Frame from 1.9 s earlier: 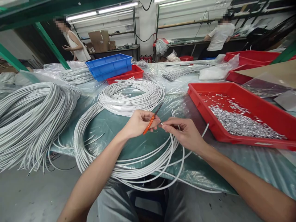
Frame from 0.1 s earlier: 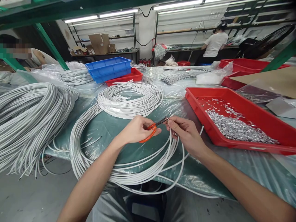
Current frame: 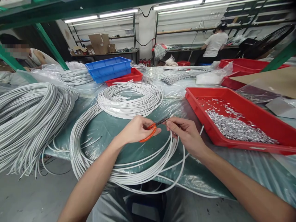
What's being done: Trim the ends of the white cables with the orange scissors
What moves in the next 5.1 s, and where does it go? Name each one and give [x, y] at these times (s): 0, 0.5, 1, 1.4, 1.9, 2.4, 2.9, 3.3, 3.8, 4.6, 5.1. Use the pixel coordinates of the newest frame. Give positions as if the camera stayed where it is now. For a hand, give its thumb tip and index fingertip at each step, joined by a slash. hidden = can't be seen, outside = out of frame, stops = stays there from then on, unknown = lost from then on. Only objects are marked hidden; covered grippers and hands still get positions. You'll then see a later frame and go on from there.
left hand: [163, 133]/[149, 135] [163, 134]/[153, 138] [162, 135]/[151, 140] [163, 136]/[151, 140] [161, 135]/[151, 140] [162, 136]/[151, 140] [161, 135]/[151, 137] [163, 124]/[158, 125] [168, 126]/[160, 127] [157, 128]/[157, 128] [157, 129]/[158, 130]
right hand: [166, 121]/[166, 128] [166, 122]/[168, 131] [163, 125]/[165, 129] [163, 126]/[169, 130] [166, 123]/[169, 133] [164, 126]/[169, 131] [163, 125]/[168, 130] [161, 127]/[164, 134] [161, 131]/[162, 135] [161, 127]/[164, 132] [162, 127]/[164, 131]

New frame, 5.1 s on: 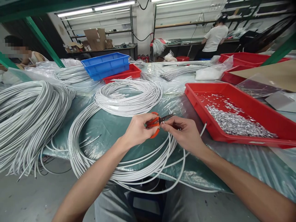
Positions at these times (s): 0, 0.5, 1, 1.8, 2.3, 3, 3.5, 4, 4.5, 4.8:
orange scissors: [156, 121] [152, 119] [155, 121] [153, 124] stops
left hand: [157, 126]/[158, 127] [158, 123]/[149, 126] [160, 125]/[151, 128] [160, 130]/[149, 132] [162, 132]/[150, 134] [162, 132]/[154, 134] [162, 134]/[153, 137] [161, 134]/[151, 137] [161, 134]/[149, 136] [162, 133]/[152, 137]
right hand: [161, 124]/[164, 128] [162, 122]/[164, 127] [159, 126]/[161, 131] [165, 119]/[163, 124] [164, 120]/[164, 127] [164, 120]/[165, 128] [164, 122]/[166, 127] stops

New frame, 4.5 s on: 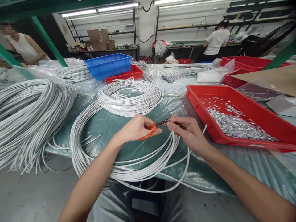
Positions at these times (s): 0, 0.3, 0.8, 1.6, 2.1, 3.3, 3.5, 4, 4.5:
orange scissors: [154, 126] [154, 126] [155, 127] [152, 120] [153, 119] [154, 123] [155, 124] stops
left hand: [163, 134]/[150, 136] [163, 134]/[153, 137] [164, 134]/[152, 138] [162, 125]/[151, 128] [166, 125]/[160, 127] [158, 129]/[152, 132] [158, 129]/[154, 133] [158, 129]/[150, 134] [156, 130]/[150, 135]
right hand: [166, 123]/[169, 132] [166, 123]/[168, 129] [165, 124]/[172, 129] [165, 121]/[164, 125] [162, 127]/[161, 131] [167, 120]/[165, 123] [167, 121]/[166, 125] [166, 122]/[165, 125] [166, 123]/[165, 126]

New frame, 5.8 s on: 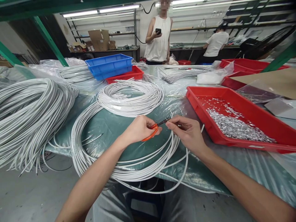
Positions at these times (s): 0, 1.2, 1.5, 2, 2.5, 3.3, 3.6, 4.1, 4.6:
orange scissors: [155, 126] [155, 128] [156, 127] [150, 120] [153, 120] [154, 122] [154, 122] [154, 123] [155, 126]
left hand: [162, 131]/[152, 136] [161, 132]/[151, 136] [161, 132]/[149, 135] [163, 122]/[157, 124] [167, 126]/[160, 129] [151, 124]/[147, 126] [149, 124]/[148, 126] [150, 125]/[147, 127] [159, 131]/[151, 134]
right hand: [166, 123]/[168, 127] [165, 125]/[169, 130] [164, 125]/[169, 129] [165, 123]/[161, 127] [166, 126]/[161, 130] [168, 120]/[168, 126] [168, 121]/[168, 126] [168, 120]/[167, 124] [169, 120]/[166, 122]

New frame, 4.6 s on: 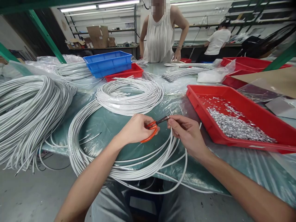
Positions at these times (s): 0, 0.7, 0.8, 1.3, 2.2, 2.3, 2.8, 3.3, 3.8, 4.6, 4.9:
left hand: [158, 130]/[150, 133] [156, 130]/[150, 135] [156, 131]/[151, 136] [156, 128]/[149, 134] [156, 130]/[145, 132] [157, 130]/[145, 132] [159, 132]/[146, 134] [160, 132]/[147, 136] [160, 132]/[147, 137] [157, 127]/[144, 128] [158, 125]/[143, 127]
right hand: [168, 119]/[166, 121] [167, 121]/[165, 124] [166, 121]/[165, 125] [164, 121]/[166, 127] [163, 122]/[165, 132] [164, 122]/[166, 132] [164, 124]/[165, 132] [163, 124]/[164, 130] [163, 125]/[166, 130] [167, 121]/[165, 126] [167, 120]/[165, 125]

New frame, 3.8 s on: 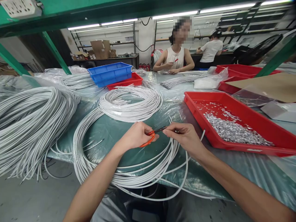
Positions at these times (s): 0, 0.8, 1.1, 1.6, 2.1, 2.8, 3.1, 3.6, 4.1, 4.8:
orange scissors: [153, 133] [152, 129] [152, 129] [151, 127] [152, 128] [152, 128] [153, 130] stops
left hand: [160, 138]/[148, 142] [157, 133]/[145, 134] [157, 130]/[144, 133] [149, 128]/[147, 130] [147, 128]/[147, 131] [151, 129]/[144, 133] [160, 133]/[145, 135] [162, 136]/[146, 137] [161, 134]/[145, 136] [163, 136]/[145, 137]
right hand: [162, 130]/[165, 135] [165, 127]/[164, 131] [166, 126]/[165, 131] [165, 126]/[163, 129] [164, 127]/[164, 131] [163, 126]/[164, 131] [165, 125]/[164, 129] stops

